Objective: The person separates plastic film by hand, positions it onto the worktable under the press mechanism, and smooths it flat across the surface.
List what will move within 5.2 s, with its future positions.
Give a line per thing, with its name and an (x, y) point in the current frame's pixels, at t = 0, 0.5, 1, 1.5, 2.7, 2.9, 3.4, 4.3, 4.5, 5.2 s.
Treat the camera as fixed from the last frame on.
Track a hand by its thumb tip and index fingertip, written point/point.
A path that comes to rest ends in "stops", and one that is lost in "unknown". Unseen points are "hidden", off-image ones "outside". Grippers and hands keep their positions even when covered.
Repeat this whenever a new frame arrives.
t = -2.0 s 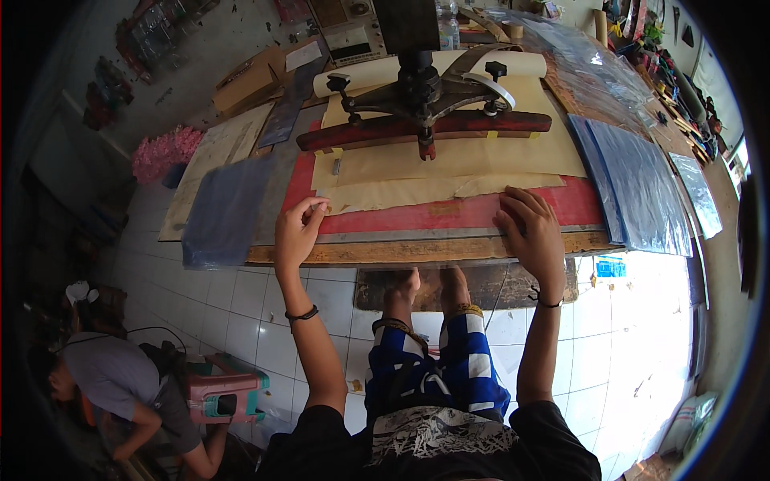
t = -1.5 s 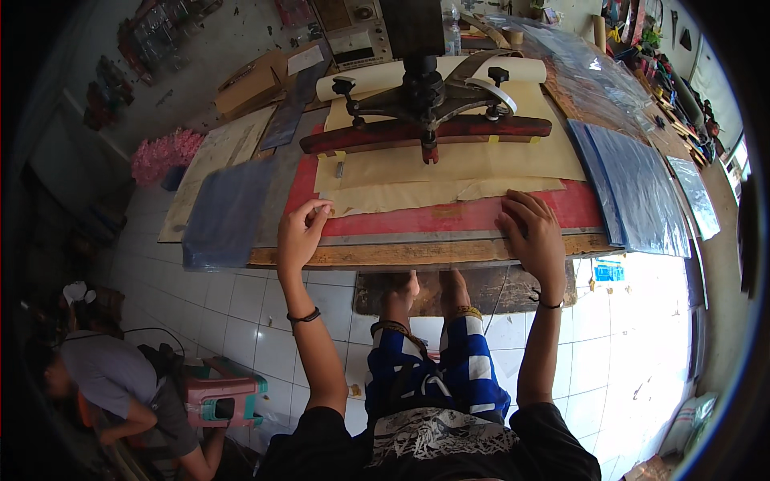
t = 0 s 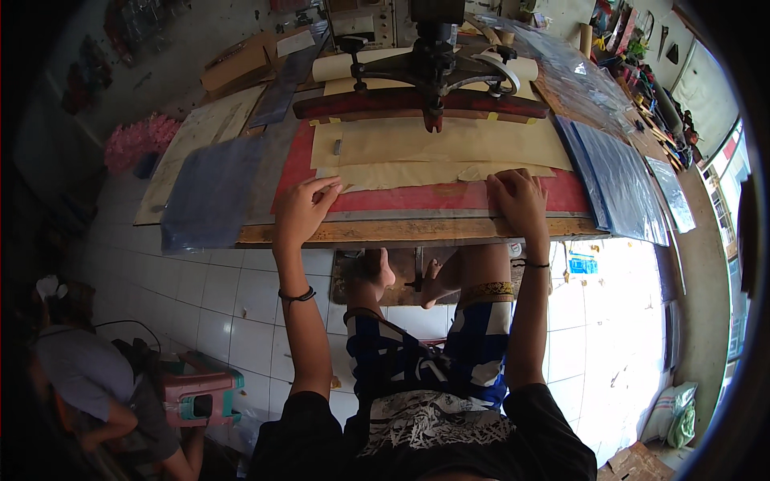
clear plastic film sleeve: (416, 185) (419, 185) (418, 185) (417, 189) (428, 215) (427, 217) (444, 209) (457, 204) (446, 212) (430, 206)
left hand: (339, 187)/(334, 180) (339, 188)/(333, 179) (338, 188)/(331, 179) (335, 186)/(330, 179) (336, 188)/(330, 182) (336, 188)/(330, 183) (369, 200)/(366, 177) (372, 208)/(371, 197) (367, 204)/(367, 195) (391, 174)/(383, 154)
right hand: (491, 179)/(498, 182) (493, 178)/(500, 182) (492, 180)/(497, 186) (490, 186)/(498, 192) (526, 214)/(534, 217) (521, 215)/(530, 217) (534, 164)/(541, 181) (559, 136)/(553, 126) (561, 137)/(554, 135) (483, 171)/(479, 150)

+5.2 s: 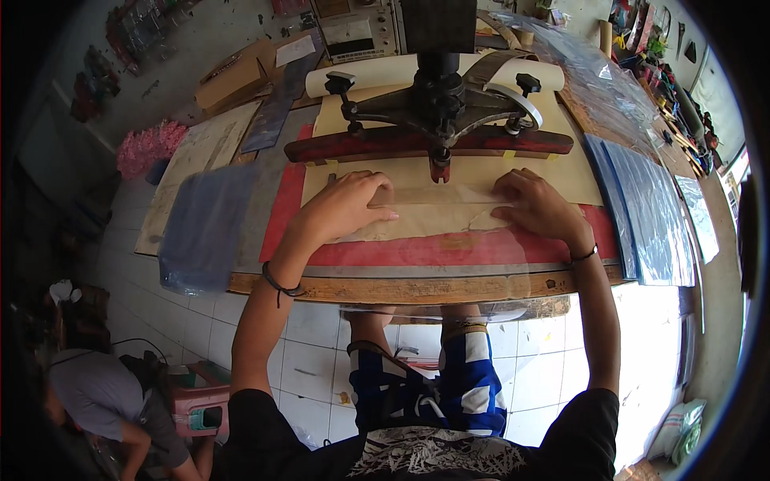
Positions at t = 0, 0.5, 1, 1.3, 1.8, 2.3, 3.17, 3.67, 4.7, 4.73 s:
clear plastic film sleeve: (439, 250) (446, 228) (419, 173) (422, 150) (432, 132) (434, 130) (463, 147) (463, 129) (439, 97) (439, 97)
left hand: (393, 214)/(385, 187) (386, 216)/(391, 197) (370, 95)/(367, 106) (324, 93)/(319, 102) (289, 63)/(287, 96) (287, 76)/(282, 101) (406, 55)/(388, 78) (385, 46)/(360, 73) (331, 38)/(316, 71) (332, 40)/(316, 73)
right hand: (502, 209)/(499, 182) (518, 181)/(516, 170) (469, 109)/(466, 106) (503, 78)/(503, 79) (562, 79)/(552, 73) (577, 82)/(572, 77) (543, 81)/(532, 67) (562, 36)/(550, 69) (544, 33)/(528, 42) (542, 32)/(527, 40)

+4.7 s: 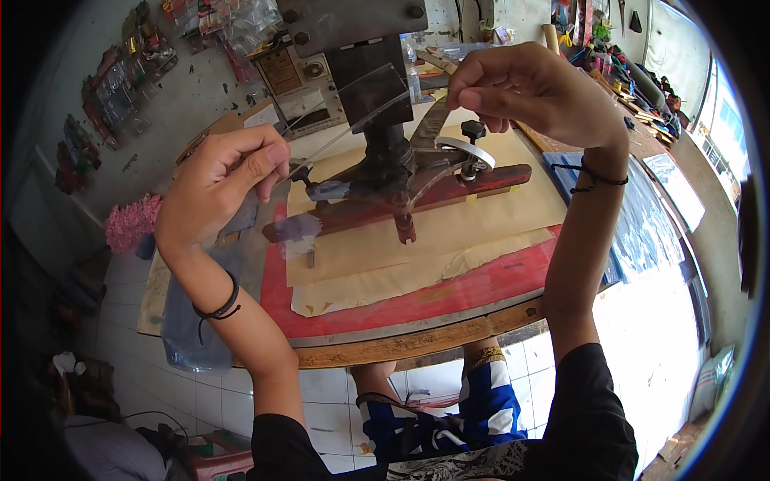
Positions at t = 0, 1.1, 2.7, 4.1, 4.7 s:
clear plastic film sleeve: (379, 186) (340, 138) (604, 117) hidden hidden
small clear plastic film sheet: (190, 325) (190, 325) (205, 305) (513, 376) (522, 359)
left hand: (281, 149)/(274, 177) (200, 103)/(213, 132) (202, 347)/(200, 336) (533, 364)/(518, 350) (542, 344)/(530, 332)
right hand: (462, 98)/(453, 105) (436, 73)/(414, 51) (632, 46)/(611, 28) (606, 256)/(613, 234) (624, 256)/(623, 249)

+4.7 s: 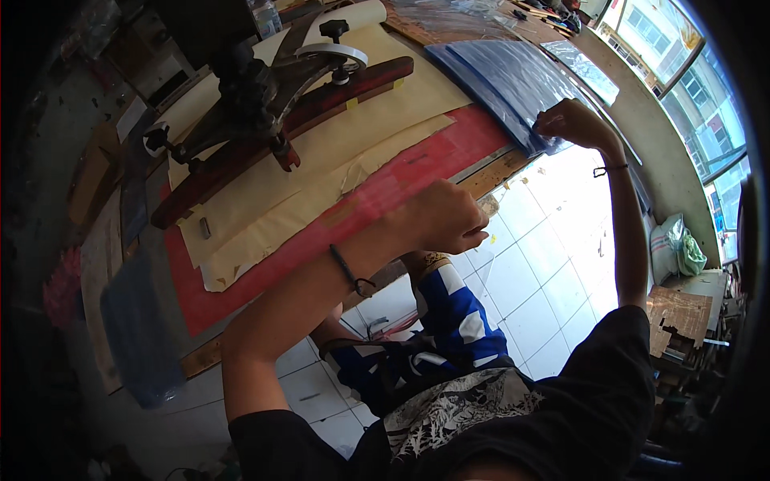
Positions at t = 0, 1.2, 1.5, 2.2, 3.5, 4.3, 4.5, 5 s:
right hand: (541, 133)/(538, 128) (541, 118)/(544, 121) (532, 120)/(542, 123) (528, 120)/(538, 117) (520, 112)/(537, 113) stops

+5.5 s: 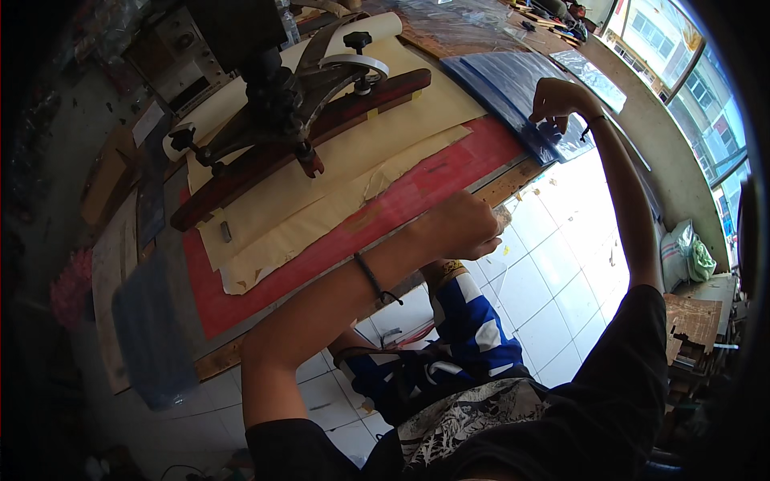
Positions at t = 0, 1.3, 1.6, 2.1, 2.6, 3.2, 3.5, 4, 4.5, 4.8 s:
small clear plastic film sheet: (476, 265) (475, 267) (476, 264) (482, 259) (479, 260) (463, 227) (472, 216) (425, 259) (381, 311) (379, 292)
large clear plastic film sheet: (516, 99) (520, 97) (523, 97) (539, 98) (572, 99) (506, 191) (499, 212) (450, 244) (399, 301) (403, 287)
left hand: (494, 242)/(480, 233) (489, 246)/(475, 234) (485, 241)/(475, 234) (492, 243)/(478, 229) (496, 238)/(481, 229) (492, 158)/(497, 156) (470, 159)/(466, 130) (384, 265)/(349, 206) (304, 338)/(270, 312) (304, 298)/(269, 270)
right hand: (535, 120)/(547, 121) (528, 119)/(541, 117) (537, 113)/(548, 110) (567, 93)/(574, 97) (630, 36)/(635, 29) (480, 225)/(466, 204) (534, 178)/(531, 159) (515, 237)/(514, 219) (474, 256)/(468, 237) (492, 249)/(491, 220)

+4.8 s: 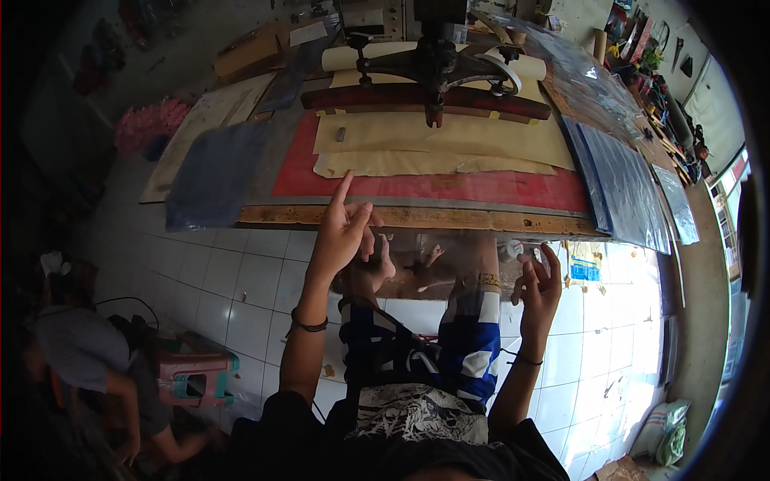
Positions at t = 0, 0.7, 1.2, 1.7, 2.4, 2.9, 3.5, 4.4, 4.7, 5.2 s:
small clear plastic film sheet: (427, 240) (440, 241) (446, 235) (434, 206) (426, 181) (427, 184) (424, 178) (427, 177) (424, 177) (433, 177)
large clear plastic film sheet: (448, 247) (468, 220) (464, 230) (440, 206) (432, 182) (432, 185) (430, 178) (433, 178) (430, 177) (439, 177)
left hand: (371, 205)/(356, 173) (432, 301)/(418, 255) (446, 319)/(461, 287) (392, 182)/(381, 152) (382, 147)/(362, 123) (379, 145)/(361, 120) (367, 138)/(361, 126) (364, 137)/(359, 125) (360, 132)/(357, 125) (353, 129)/(359, 128)
right hand: (530, 262)/(541, 245) (514, 120)/(516, 108) (543, 178)/(548, 160) (525, 152)/(524, 146) (482, 150)/(480, 132) (487, 138)/(484, 126) (499, 145)/(494, 139) (502, 143)/(500, 139) (499, 147)/(496, 136) (533, 190)/(537, 180)

